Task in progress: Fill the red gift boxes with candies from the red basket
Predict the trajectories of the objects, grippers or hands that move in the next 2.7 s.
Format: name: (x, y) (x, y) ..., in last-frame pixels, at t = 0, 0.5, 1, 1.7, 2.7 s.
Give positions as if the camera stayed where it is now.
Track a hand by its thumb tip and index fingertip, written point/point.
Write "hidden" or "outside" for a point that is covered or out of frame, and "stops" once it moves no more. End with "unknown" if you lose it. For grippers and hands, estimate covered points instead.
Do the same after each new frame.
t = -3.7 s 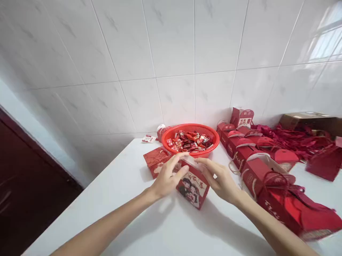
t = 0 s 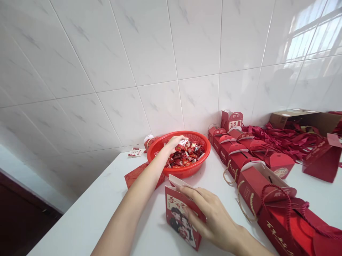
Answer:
red gift box with bride and groom picture: (184, 217) (186, 214) (190, 223) (180, 236) (179, 237)
handful of wrapped candies: hidden (192, 146) (173, 145) (185, 194) hidden
right hand: (188, 209)/(178, 190) (189, 207)/(180, 186) (193, 190)/(186, 183) (183, 213)/(184, 211) (182, 218)/(177, 187)

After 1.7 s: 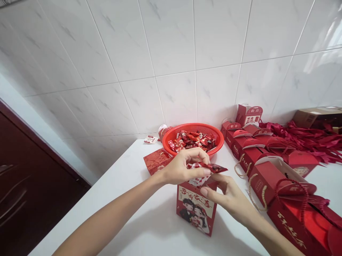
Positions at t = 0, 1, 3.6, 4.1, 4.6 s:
red gift box with bride and groom picture: (196, 205) (197, 204) (326, 184) stops
left hand: (212, 173)/(207, 168) (188, 177)/(197, 169) unknown
right hand: (199, 188)/(199, 188) (198, 191)/(193, 168) outside/(334, 166) (240, 191)/(232, 190) (202, 197)/(196, 190)

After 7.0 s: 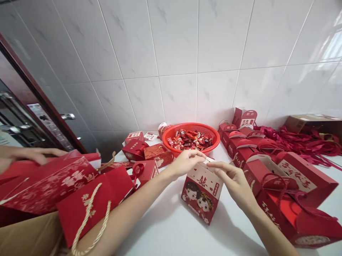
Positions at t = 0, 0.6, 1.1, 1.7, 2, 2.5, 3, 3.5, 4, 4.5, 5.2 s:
cream-topped gift box with cartoon couple: (202, 193) (214, 178) stops
handful of wrapped candies: hidden hidden hidden (197, 141) (194, 138) hidden hidden hidden (187, 136) hidden hidden
left hand: (205, 159)/(207, 161) (197, 135)/(197, 137) (197, 156)/(197, 150) (200, 146)/(201, 143) (198, 142)/(201, 134) (196, 135)/(195, 134) (188, 140)/(194, 133) (188, 135)/(194, 130) (183, 136)/(189, 137) (188, 149)/(185, 149) (187, 144)/(184, 145)
right hand: (213, 167)/(205, 166) (226, 163)/(218, 160) (223, 162)/(215, 162) (223, 162)/(215, 162) (222, 162)/(215, 162) (223, 162)/(214, 162) (223, 162)/(214, 161) (220, 162)/(214, 160) (220, 164)/(213, 159) stops

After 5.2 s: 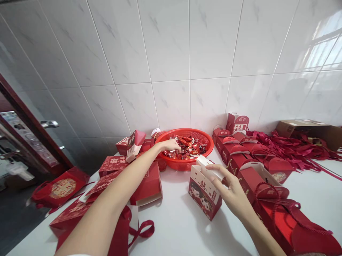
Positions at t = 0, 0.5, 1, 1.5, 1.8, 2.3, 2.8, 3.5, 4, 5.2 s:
handful of wrapped candies: hidden hidden (200, 162) (209, 164) (198, 173) hidden hidden hidden hidden hidden
left hand: (180, 152)/(177, 153) (180, 132)/(171, 141) (213, 155)/(200, 163) (218, 145)/(212, 156) (220, 148)/(216, 157) (188, 148)/(191, 151) (183, 163)/(184, 160) (186, 145)/(182, 147) (183, 152)/(184, 138) (184, 150)/(184, 148)

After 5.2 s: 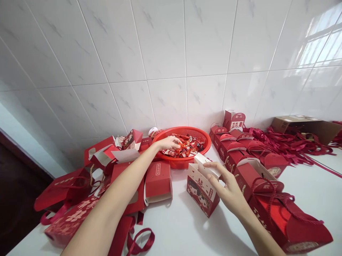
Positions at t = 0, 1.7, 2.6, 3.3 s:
handful of wrapped candies: (179, 146) (192, 149) (202, 168) hidden
left hand: (182, 148)/(181, 146) (193, 155)/(197, 155) (200, 169)/(204, 171) (190, 172)/(196, 167)
right hand: (209, 173)/(202, 168) (205, 178)/(200, 167) (205, 176)/(200, 167) (204, 178)/(207, 158)

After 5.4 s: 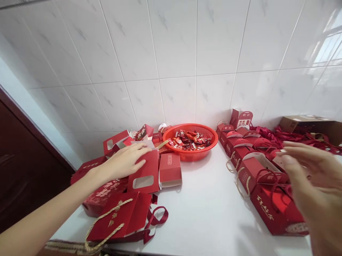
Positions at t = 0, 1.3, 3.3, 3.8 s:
red gift box with oblong window: (144, 172) (145, 166) (213, 173) (213, 173)
red gift bag with gold rope handles: (122, 217) (122, 217) (141, 132) (157, 126)
left hand: (145, 159)/(151, 154) (143, 144)/(139, 149) (152, 121)/(148, 124) (186, 162)/(187, 160)

